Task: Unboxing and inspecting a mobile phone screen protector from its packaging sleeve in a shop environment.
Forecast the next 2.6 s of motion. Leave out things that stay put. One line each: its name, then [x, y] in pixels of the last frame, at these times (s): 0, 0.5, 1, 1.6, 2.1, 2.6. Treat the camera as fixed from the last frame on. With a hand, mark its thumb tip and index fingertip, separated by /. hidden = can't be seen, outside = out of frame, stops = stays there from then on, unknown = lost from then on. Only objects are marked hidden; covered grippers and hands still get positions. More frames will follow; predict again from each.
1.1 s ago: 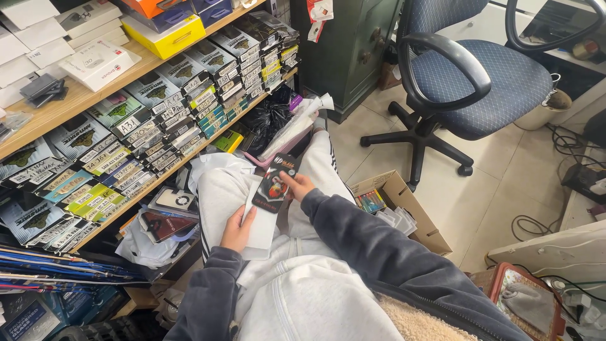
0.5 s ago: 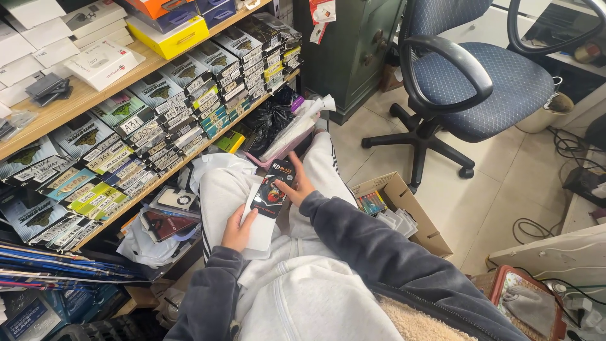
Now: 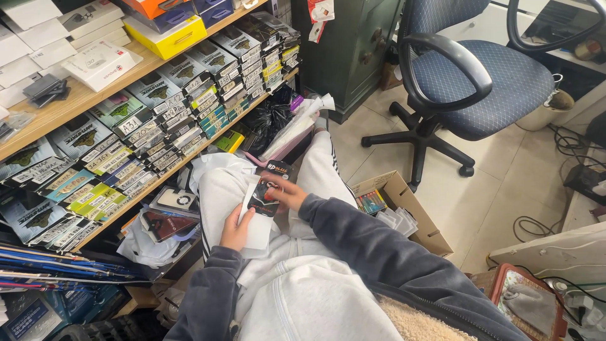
black printed screen protector: [270, 188] [270, 186] [265, 186] [260, 184] [262, 184] [257, 179]
left hand: [254, 208]/[255, 209] [253, 208]/[256, 209] [250, 206]/[252, 207] [247, 204]/[247, 203] stops
right hand: [271, 190]/[266, 176] [265, 203]/[254, 195] [266, 208]/[256, 196] [268, 190]/[263, 180] [277, 178]/[276, 162] [267, 202]/[258, 204]

